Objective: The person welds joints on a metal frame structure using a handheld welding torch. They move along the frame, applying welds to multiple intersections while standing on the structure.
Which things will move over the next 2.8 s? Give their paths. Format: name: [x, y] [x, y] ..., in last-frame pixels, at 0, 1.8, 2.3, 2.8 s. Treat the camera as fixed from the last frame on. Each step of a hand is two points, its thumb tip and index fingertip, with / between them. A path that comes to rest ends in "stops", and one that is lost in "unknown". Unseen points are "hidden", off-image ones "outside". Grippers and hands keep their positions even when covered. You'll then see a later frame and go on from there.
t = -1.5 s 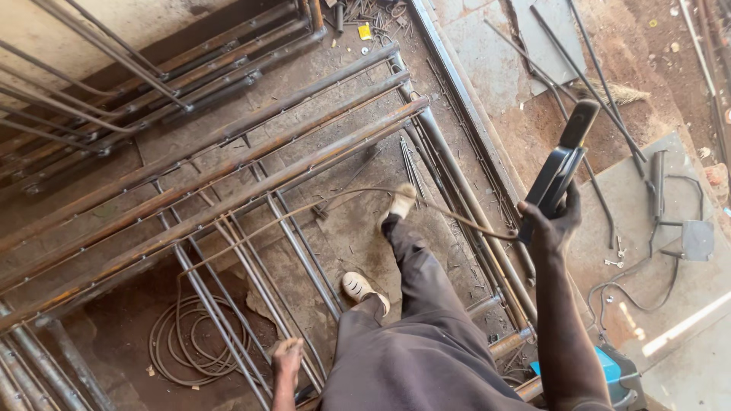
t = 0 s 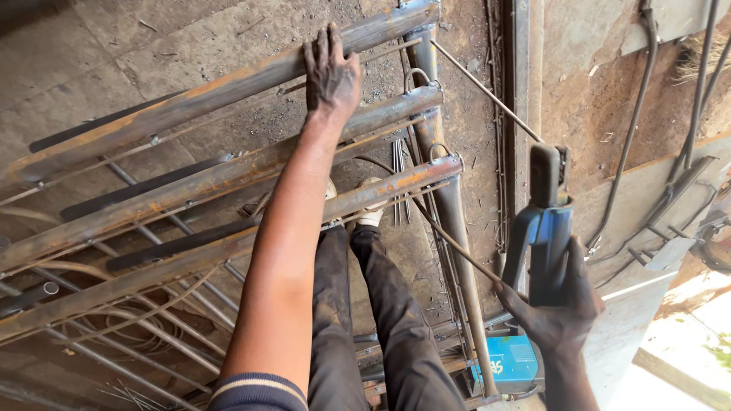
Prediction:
blue and black welding electrode holder: [546, 228] [548, 215] [546, 234] [498, 244]
right hand: [500, 281]/[571, 239] [500, 248]/[561, 207] [491, 258]/[556, 230] [457, 288]/[523, 253]

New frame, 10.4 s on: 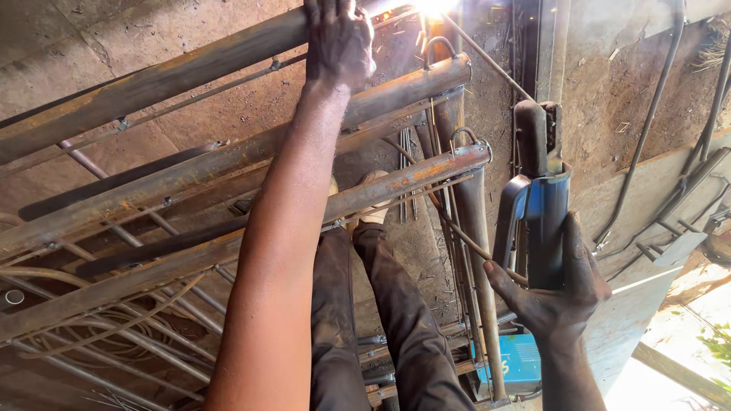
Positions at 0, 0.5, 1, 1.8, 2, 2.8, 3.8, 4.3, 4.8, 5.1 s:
blue and black welding electrode holder: [543, 199] [541, 198] [539, 198] [538, 198] [538, 197] [536, 194] [545, 201] [562, 196] [543, 207] [534, 217]
right hand: [491, 261]/[574, 217] [490, 260]/[572, 214] [489, 261]/[570, 216] [486, 263]/[565, 215] [486, 261]/[566, 214] [485, 261]/[567, 212] [487, 259]/[571, 222] [495, 249]/[578, 208] [489, 268]/[564, 223] [482, 275]/[561, 233]

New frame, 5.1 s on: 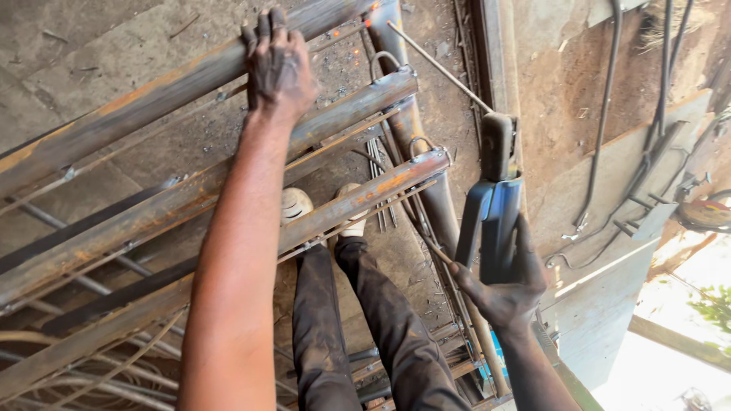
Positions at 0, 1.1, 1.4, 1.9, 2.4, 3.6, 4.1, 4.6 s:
blue and black welding electrode holder: [496, 203] [502, 199] [511, 197] [503, 192] [503, 189] [470, 167] stops
left hand: [304, 60]/[293, 29] [309, 40]/[303, 33] [307, 45]/[299, 31] [317, 39]/[298, 27] [314, 34]/[308, 27] [299, 31]/[300, 27] [304, 30]/[304, 29] [310, 55]/[305, 45]
right hand: [455, 266]/[523, 216] [458, 265]/[525, 213] [465, 259]/[532, 208] [459, 257]/[527, 208] [458, 255]/[524, 203] [436, 242]/[505, 178] [428, 245]/[495, 179] [432, 245]/[499, 179]

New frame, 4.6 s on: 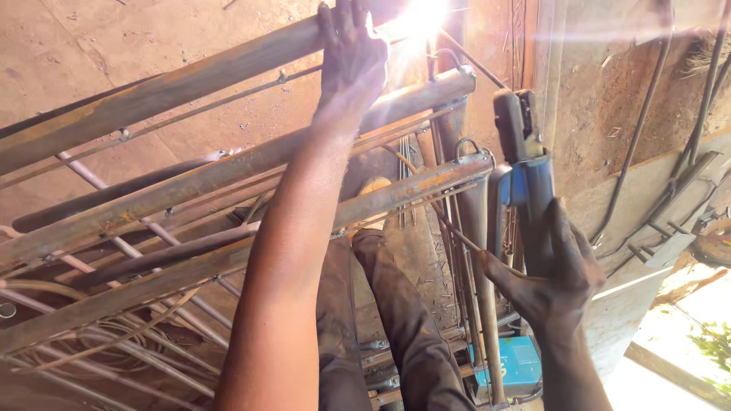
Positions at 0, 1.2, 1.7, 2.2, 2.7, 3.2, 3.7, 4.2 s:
blue and black welding electrode holder: [528, 185] [527, 185] [556, 199] [547, 193] [552, 194] [548, 193] stops
left hand: [372, 55]/[368, 45] [372, 43]/[370, 31] [373, 36]/[371, 19] [374, 49]/[369, 23] [391, 50]/[373, 19] [371, 46]/[371, 11] [374, 49]/[374, 18] [372, 55]/[370, 20]
right hand: [482, 255]/[560, 201] [481, 253]/[559, 197] [498, 263]/[579, 223] [498, 259]/[576, 213] [499, 262]/[575, 212] [497, 259]/[573, 211] stops

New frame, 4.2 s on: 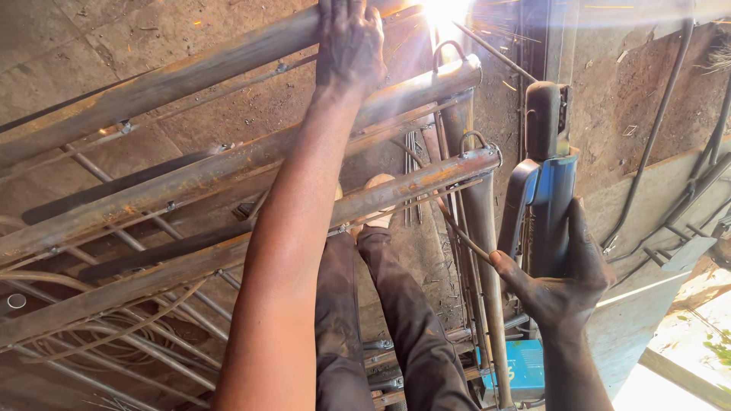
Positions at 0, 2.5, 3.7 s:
blue and black welding electrode holder: [547, 183] [569, 195] [535, 166]
left hand: [370, 42]/[367, 6] [384, 42]/[376, 16] [374, 43]/[372, 32]
right hand: [494, 254]/[575, 203] [516, 254]/[591, 211] [486, 237]/[567, 180]

